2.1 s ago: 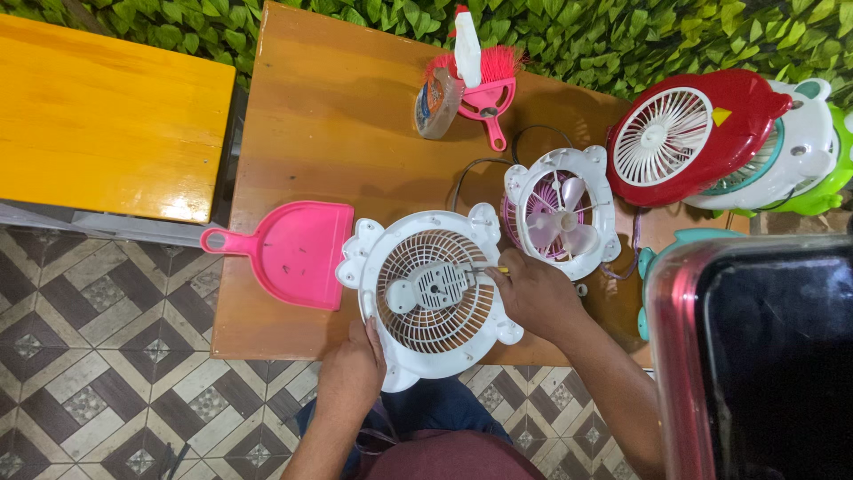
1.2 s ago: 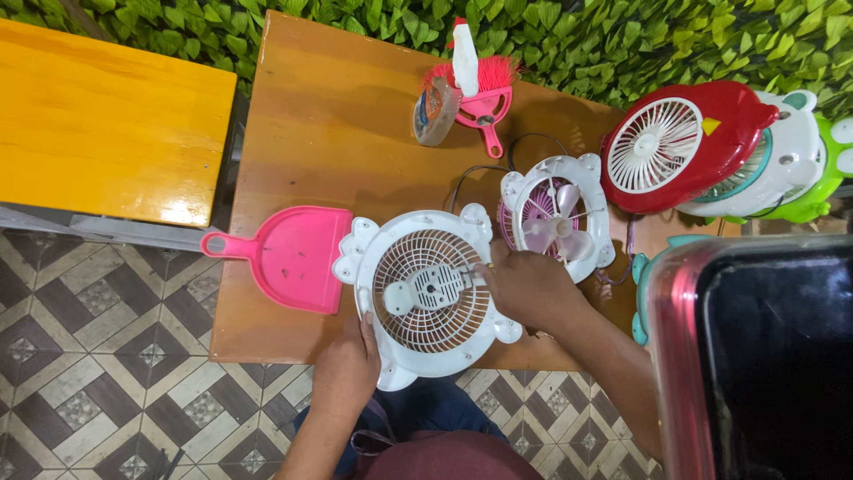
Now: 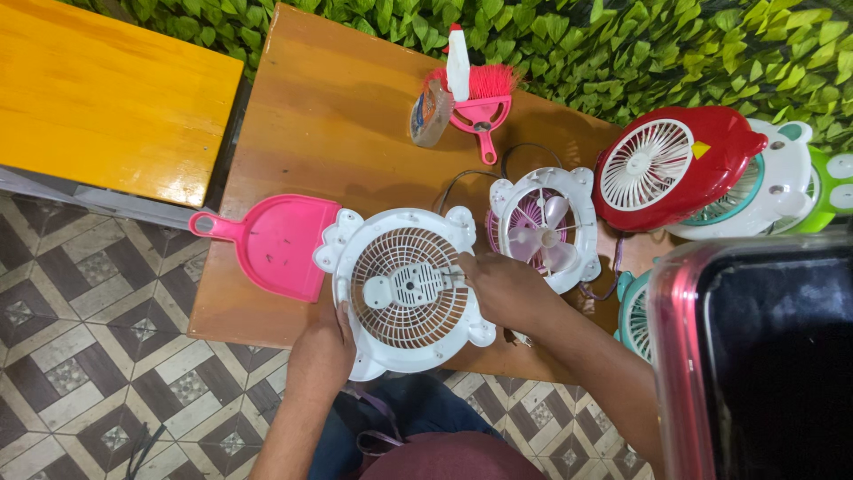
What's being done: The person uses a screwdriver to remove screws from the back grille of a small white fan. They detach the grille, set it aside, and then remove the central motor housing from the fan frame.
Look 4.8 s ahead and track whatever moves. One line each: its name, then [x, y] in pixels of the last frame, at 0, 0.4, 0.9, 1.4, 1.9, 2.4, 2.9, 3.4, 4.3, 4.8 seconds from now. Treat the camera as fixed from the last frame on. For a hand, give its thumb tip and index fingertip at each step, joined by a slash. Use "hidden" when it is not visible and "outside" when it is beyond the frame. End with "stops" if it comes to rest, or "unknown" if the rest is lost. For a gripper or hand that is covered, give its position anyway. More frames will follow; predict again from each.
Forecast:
left hand: [347, 307]/[333, 285] [340, 299]/[338, 314] [343, 294]/[341, 306] [339, 285]/[341, 283] [343, 287]/[334, 276] [344, 285]/[339, 291] [348, 300]/[338, 298] [350, 315]/[339, 328] [357, 332]/[353, 341] [359, 329]/[353, 339]
right hand: [472, 281]/[470, 267] [468, 279]/[479, 273] [469, 264]/[486, 268] [471, 279]/[475, 266] [462, 262]/[489, 268] [458, 280]/[479, 260] [461, 274]/[483, 264] [461, 275]/[483, 265] [465, 276]/[465, 262] [455, 277]/[469, 267]

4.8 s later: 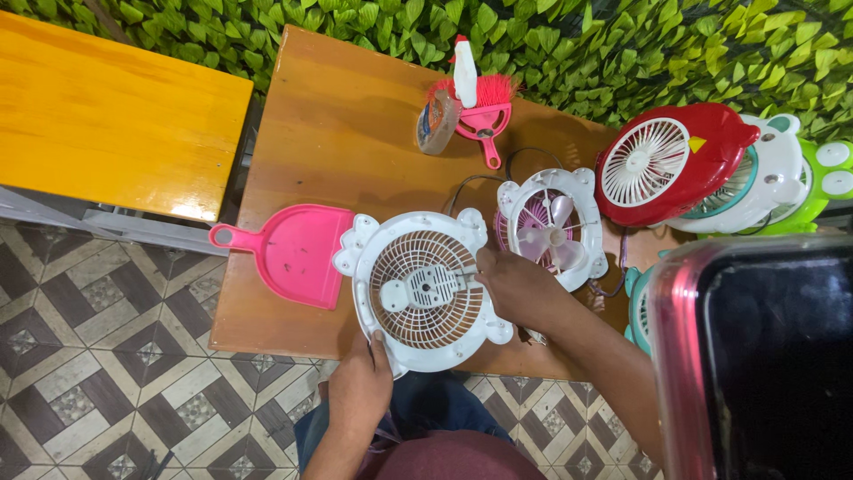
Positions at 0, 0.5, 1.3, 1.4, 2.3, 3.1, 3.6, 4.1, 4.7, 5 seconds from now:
yellow and black screwdriver: [471, 273] [471, 274] [482, 271] [473, 276] [486, 279] [498, 293] [497, 291] [498, 290] [495, 284] [491, 286]
left hand: [379, 336]/[373, 347] [380, 338]/[374, 350] [381, 346]/[385, 354] [382, 347]/[384, 356] [384, 357]/[379, 360] [385, 335]/[373, 339] stops
right hand: [472, 279]/[485, 269] [476, 281]/[492, 273] [476, 272]/[503, 264] [482, 274]/[498, 266] [483, 286]/[497, 273] [496, 292]/[518, 299] [495, 298]/[506, 289] [496, 297]/[508, 293] [501, 295]/[502, 285] [496, 290]/[514, 291]

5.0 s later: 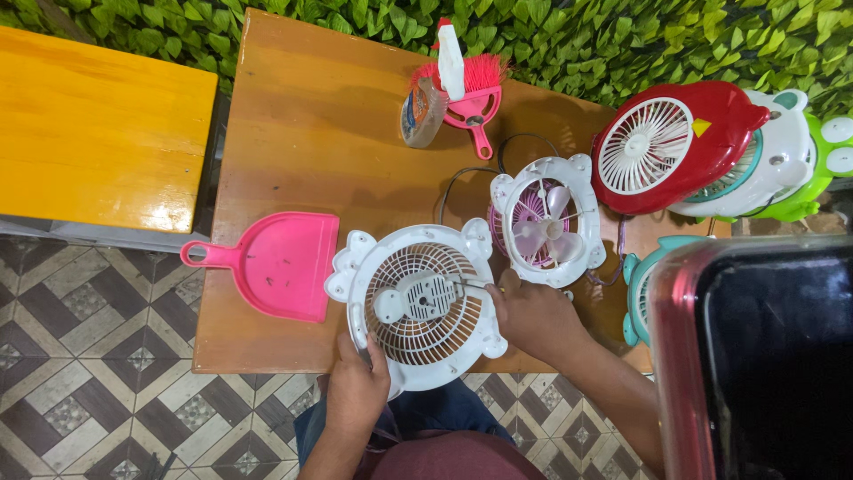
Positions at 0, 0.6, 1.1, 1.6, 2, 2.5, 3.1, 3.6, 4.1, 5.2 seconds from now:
white plastic fan back grille: [420, 304] [419, 306] [419, 305] [418, 300] [420, 305] [416, 286] stops
yellow and black screwdriver: [484, 288] [485, 291] [505, 306] [482, 293] [496, 293] [485, 288] [473, 300] [476, 289] [478, 282] [483, 286]
left hand: [374, 339]/[359, 340] [372, 339]/[357, 342] [370, 335]/[352, 342] [361, 297]/[344, 282] [369, 309]/[346, 298] [372, 273]/[350, 262] [372, 274]/[356, 272] [367, 280]/[344, 258] [367, 286]/[343, 266] [362, 293]/[350, 298]
right hand: [489, 292]/[509, 292] [490, 296]/[502, 296] [501, 312]/[508, 306] [484, 294]/[501, 298] [485, 292]/[499, 286] [478, 292]/[493, 288] [477, 312]/[492, 304] [479, 296]/[495, 292] [477, 294]/[499, 288] [476, 288]/[504, 290]

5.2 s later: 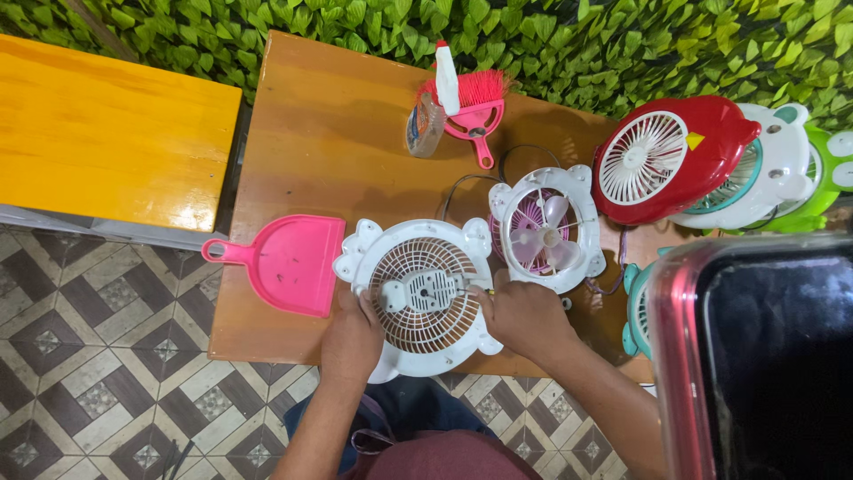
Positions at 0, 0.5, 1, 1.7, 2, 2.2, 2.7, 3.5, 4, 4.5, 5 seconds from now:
yellow and black screwdriver: [484, 292] [481, 294] [482, 291] [467, 293] [474, 292] [473, 292] [474, 292] [484, 298] [494, 305] [491, 295] [480, 289]
left hand: [368, 294]/[357, 299] [366, 293]/[353, 290] [365, 292]/[355, 303] [364, 293]/[354, 304] [363, 293]/[357, 303] [361, 292]/[355, 293] [358, 292]/[356, 305] [360, 301]/[355, 314] [362, 305]/[355, 316] [412, 258]/[406, 210] [390, 264]/[399, 226]
right hand: [477, 294]/[505, 296] [472, 302]/[496, 286] [472, 297]/[495, 279] [470, 299]/[480, 294] [482, 292]/[501, 295] [471, 301]/[480, 292] [480, 295]/[496, 293] [475, 308]/[499, 297] [491, 312]/[500, 301] [485, 302]/[508, 301] [485, 289]/[505, 287]

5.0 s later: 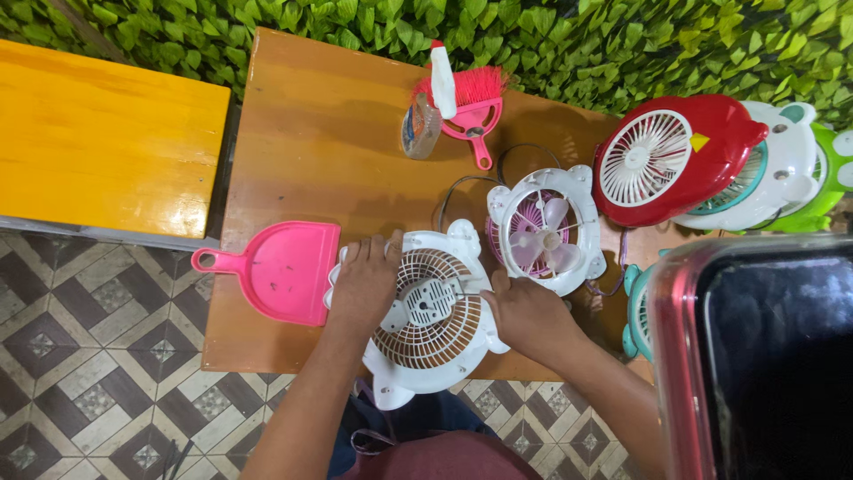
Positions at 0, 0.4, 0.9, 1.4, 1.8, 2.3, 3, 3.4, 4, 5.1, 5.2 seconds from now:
left hand: [384, 268]/[394, 230] [398, 273]/[392, 231] [390, 274]/[391, 231] [390, 275]/[390, 233] [386, 274]/[390, 233] [379, 276]/[389, 234] [383, 275]/[389, 235] [387, 277]/[390, 234] [390, 281]/[389, 234] [388, 274]/[391, 233] [404, 278]/[391, 234]
right hand: [481, 294]/[502, 292] [487, 297]/[506, 286] [479, 307]/[495, 299] [481, 301]/[498, 296] [472, 297]/[500, 292] [473, 307]/[483, 295] [476, 311]/[477, 294] [482, 307]/[493, 296] [485, 308]/[494, 295] [475, 311]/[496, 303] [487, 311]/[497, 299]

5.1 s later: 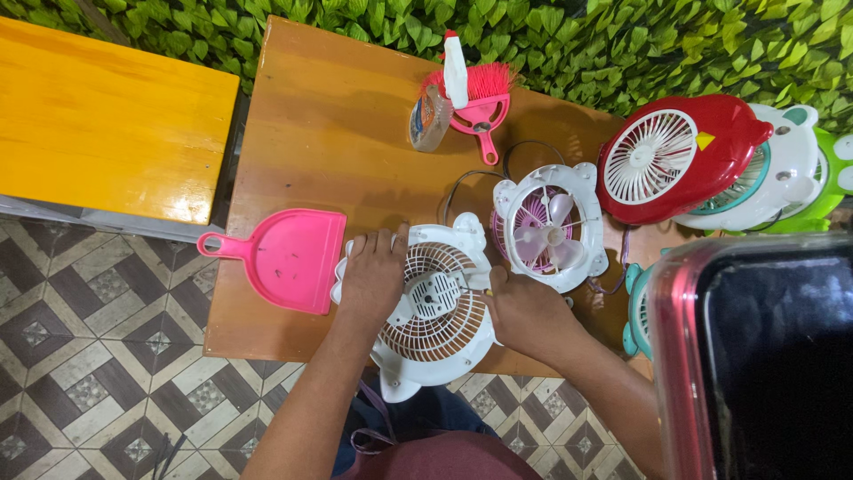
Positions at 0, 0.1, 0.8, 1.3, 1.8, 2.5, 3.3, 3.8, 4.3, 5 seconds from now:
yellow and black screwdriver: [485, 291] [487, 291] [592, 339] [555, 329] [574, 334] [513, 309] [498, 303] [488, 296] [495, 302] [498, 305]
left hand: [396, 263]/[399, 222] [411, 267]/[400, 222] [438, 317]/[434, 272] [431, 317]/[425, 273] [426, 310]/[427, 274] [424, 315]/[425, 279] [424, 316]/[425, 281] [424, 317]/[426, 281] [424, 317]/[427, 284] [418, 321]/[424, 284]
right hand: [482, 300]/[503, 293] [494, 301]/[504, 289] [591, 342]/[590, 339] [554, 334]/[561, 328] [570, 338]/[582, 334] [514, 317]/[520, 304] [496, 317]/[503, 296] [492, 314]/[495, 287] [489, 315]/[500, 292] [493, 312]/[504, 297]

